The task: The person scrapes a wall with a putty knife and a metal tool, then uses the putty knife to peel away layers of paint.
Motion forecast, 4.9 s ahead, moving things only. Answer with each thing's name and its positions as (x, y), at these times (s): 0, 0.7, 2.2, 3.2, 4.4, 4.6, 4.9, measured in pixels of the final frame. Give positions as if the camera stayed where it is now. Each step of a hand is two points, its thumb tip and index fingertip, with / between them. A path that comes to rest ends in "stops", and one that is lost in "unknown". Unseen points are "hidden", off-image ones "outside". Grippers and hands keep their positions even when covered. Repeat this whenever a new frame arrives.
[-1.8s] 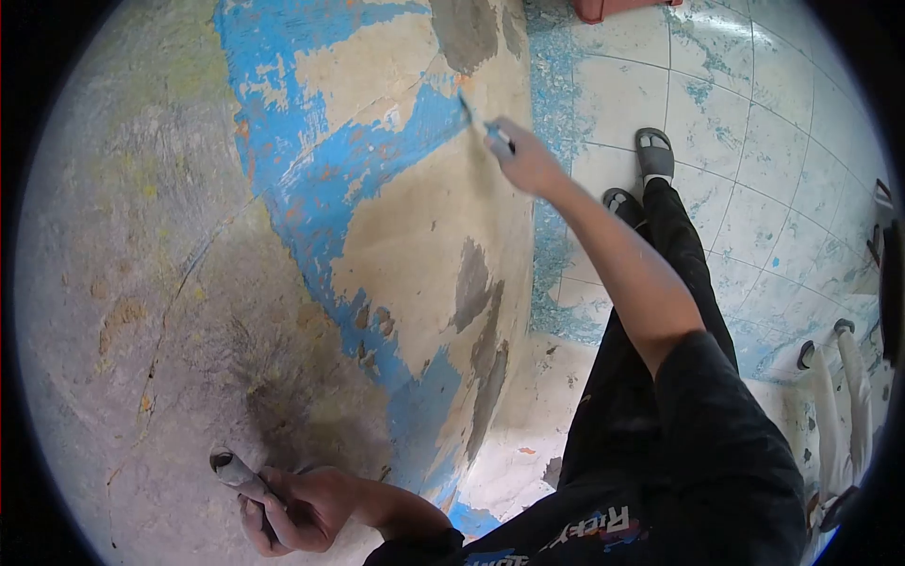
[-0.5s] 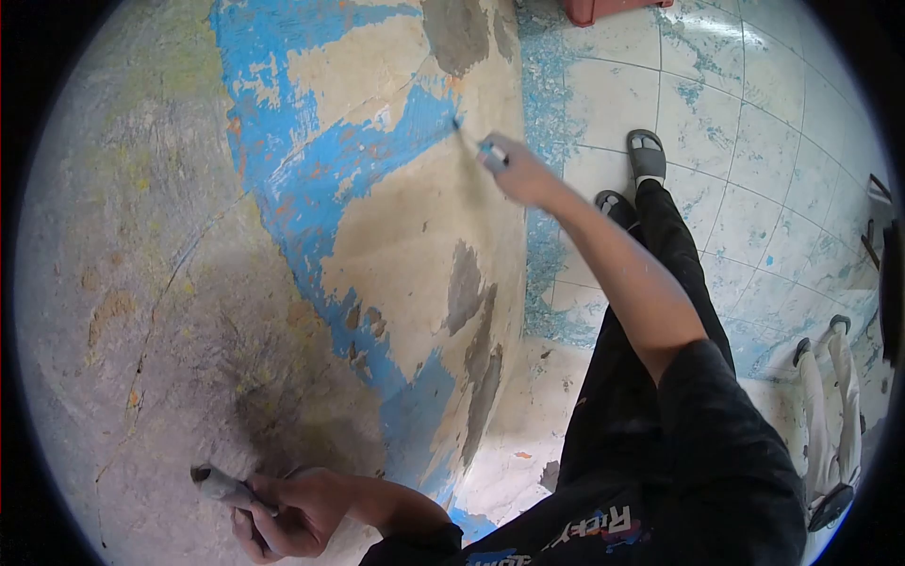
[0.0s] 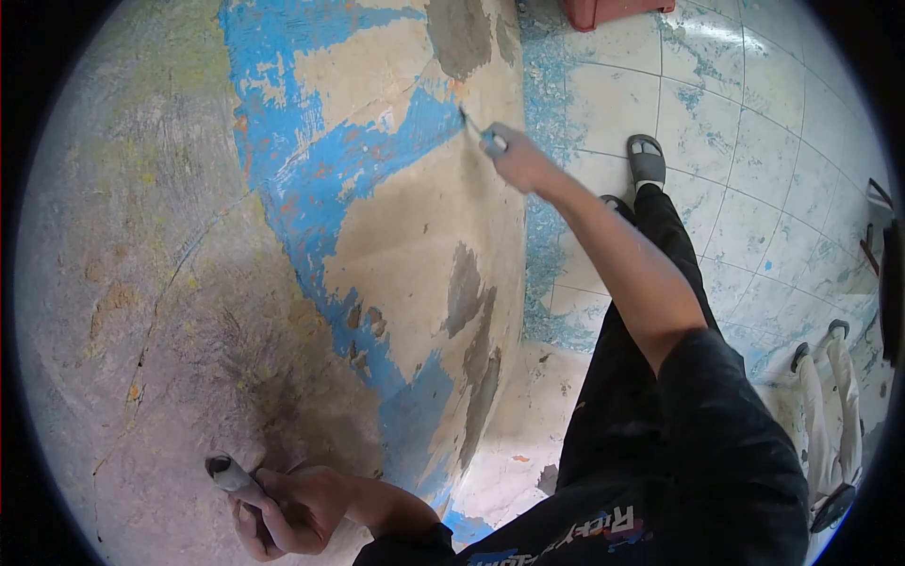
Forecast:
putty knife with teal and black handle: (485, 134) (485, 140) (478, 165) (495, 219) (834, 193) (738, 184) (600, 164)
metal scraper with white-stained tip: (239, 483) (233, 477) (234, 481) (251, 439) outside outside outside
left hand: (253, 472)/(253, 496) (254, 469)/(254, 493) (250, 467)/(253, 493) (270, 451)/(277, 464) outside outside outside
right hand: (483, 145)/(486, 143) (484, 151)/(488, 144) (487, 182)/(482, 164) (505, 234)/(500, 215) (839, 208)/(811, 181) (747, 203)/(725, 182) (595, 172)/(598, 179)

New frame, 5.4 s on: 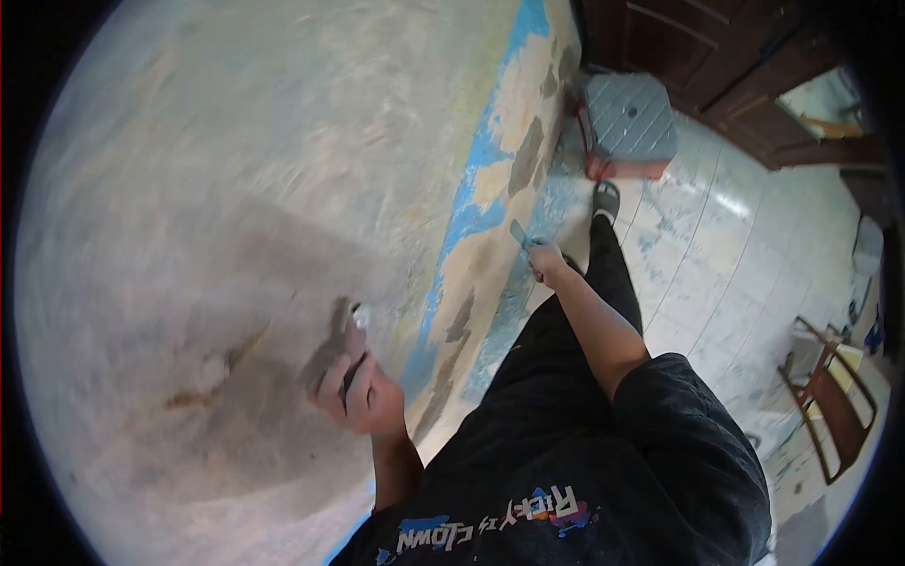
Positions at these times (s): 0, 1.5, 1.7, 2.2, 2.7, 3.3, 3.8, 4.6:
putty knife with teal and black handle: (526, 243) (517, 224) (519, 217) (518, 223) (520, 217) (518, 219) (532, 211) (487, 221)
metal scraper with white-stained tip: (353, 340) (355, 283) (352, 287) (351, 286) (352, 289) (358, 284) (360, 281) (364, 278)
left hand: (359, 355)/(369, 363) (361, 292)/(371, 294) (360, 296)/(367, 296) (356, 298)/(367, 297) (357, 298)/(365, 302) (364, 293)/(373, 296) (361, 289)/(376, 291) (368, 288)/(380, 288)
right hand: (525, 243)/(523, 247) (521, 227)/(521, 227) (521, 221)/(521, 221) (520, 226)/(522, 227) (521, 220)/(523, 221) (519, 223)/(521, 225) (534, 224)/(533, 218) (492, 235)/(496, 226)

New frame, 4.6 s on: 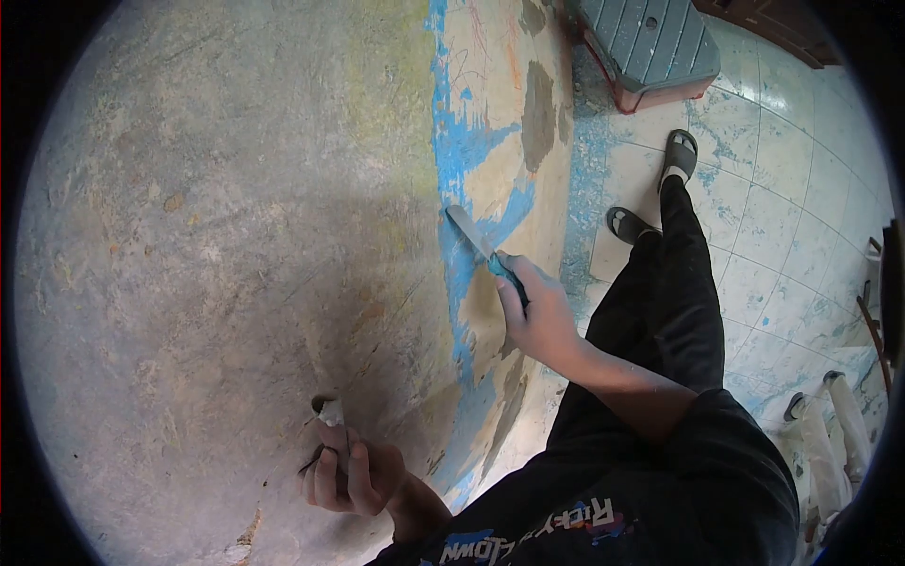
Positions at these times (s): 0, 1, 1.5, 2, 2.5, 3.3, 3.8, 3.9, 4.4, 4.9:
putty knife with teal and black handle: (492, 260) (496, 250) (497, 185) (495, 164) (494, 264) (712, 35) outside outside outside outside
metal scraper with white-stained tip: (332, 432) (334, 430) (334, 431) (341, 418) (340, 428) (254, 456) (74, 321) (88, 339) (109, 359) (44, 337)
left hand: (343, 437)/(353, 443) (346, 438)/(355, 446) (343, 437)/(354, 444) (354, 429)/(362, 437) (353, 447)/(363, 454) (313, 477)/(286, 510) (115, 395)/(80, 388) (132, 400)/(88, 399) (138, 406)/(117, 406) unknown
right hand: (504, 281)/(507, 263) (507, 264)/(508, 251) (506, 197)/(512, 185) (502, 181)/(507, 170) (495, 285)/(506, 252) (695, 22)/(697, 35) outside outside outside outside

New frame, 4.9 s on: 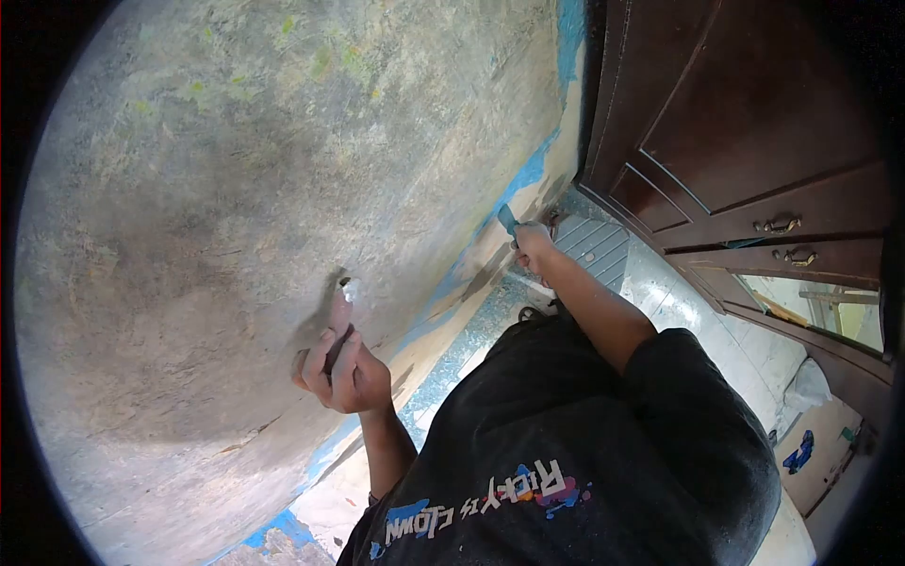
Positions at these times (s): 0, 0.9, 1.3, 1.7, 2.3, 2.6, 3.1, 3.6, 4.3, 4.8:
metal scraper with white-stained tip: (341, 310) (342, 283) (338, 283) (330, 304) (336, 318) (337, 322) stops
left hand: (344, 334)/(359, 338) (346, 299)/(354, 300) (342, 299)/(347, 299) (338, 315)/(339, 316) (343, 330)/(347, 330) (346, 333)/(349, 333) (336, 339)/(338, 339) (336, 330)/(339, 332) stops

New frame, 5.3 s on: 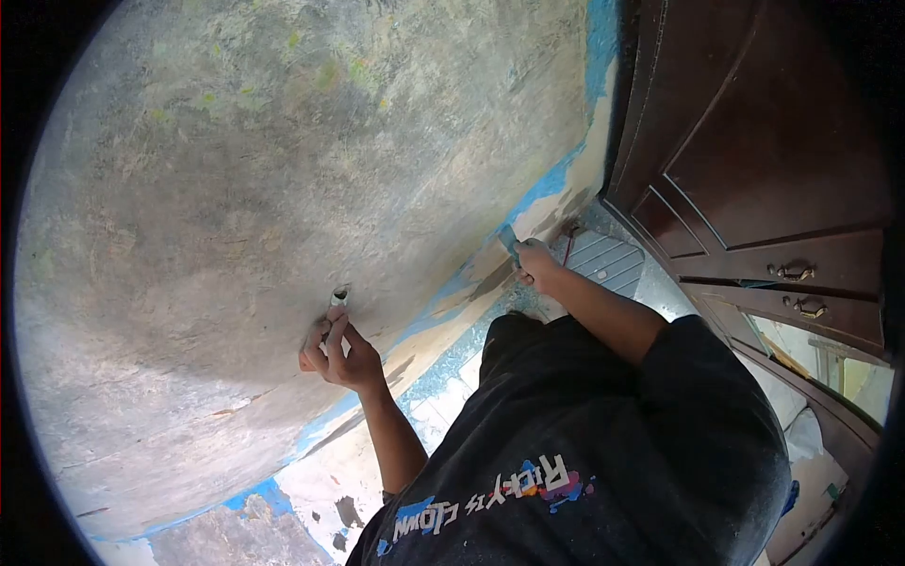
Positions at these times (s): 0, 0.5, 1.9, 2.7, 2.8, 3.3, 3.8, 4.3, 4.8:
metal scraper with white-stained tip: (335, 313) (333, 325) (352, 331) (356, 325) (357, 326) (357, 323) (359, 319) stops
left hand: (339, 315)/(346, 316) (337, 333)/(343, 336) (351, 340)/(357, 339) (357, 334)/(364, 336) (357, 336)/(365, 338) (357, 334)/(364, 338) (361, 326)/(368, 331) stops
right hand: (514, 243)/(514, 250) (512, 248)/(512, 254) (504, 260)/(500, 266) (502, 261)/(500, 265) (503, 260)/(501, 265) (496, 261)/(496, 263) (497, 259)/(497, 262) (506, 251)/(505, 255) (504, 258)/(505, 260)

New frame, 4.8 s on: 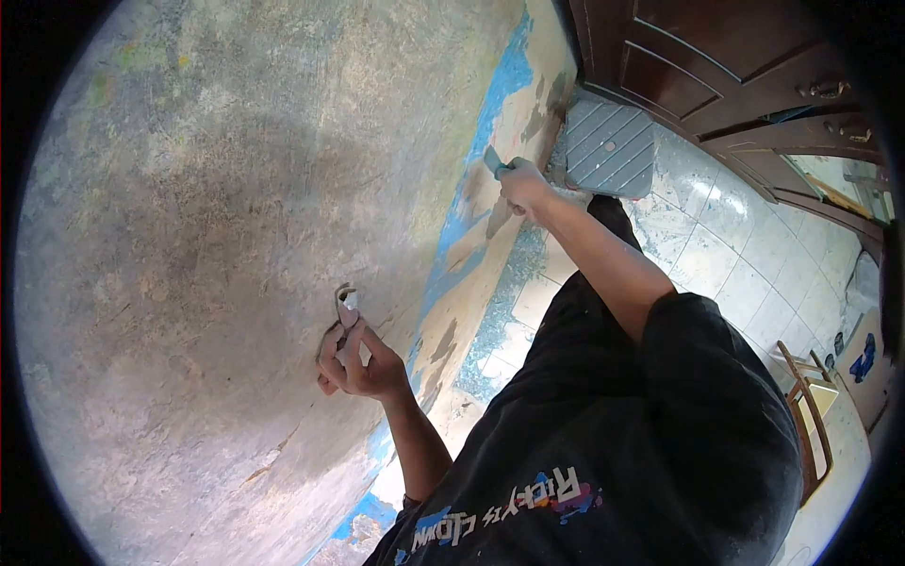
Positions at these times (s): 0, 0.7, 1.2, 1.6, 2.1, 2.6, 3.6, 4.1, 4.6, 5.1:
right hand: (495, 174)/(498, 175) (489, 173)/(492, 177) (496, 161)/(498, 167) (498, 171)/(500, 176) (497, 170)/(498, 174) (495, 158)/(500, 163) (503, 160)/(505, 163) (503, 156)/(505, 163) (502, 160)/(503, 166) (498, 147)/(505, 164)

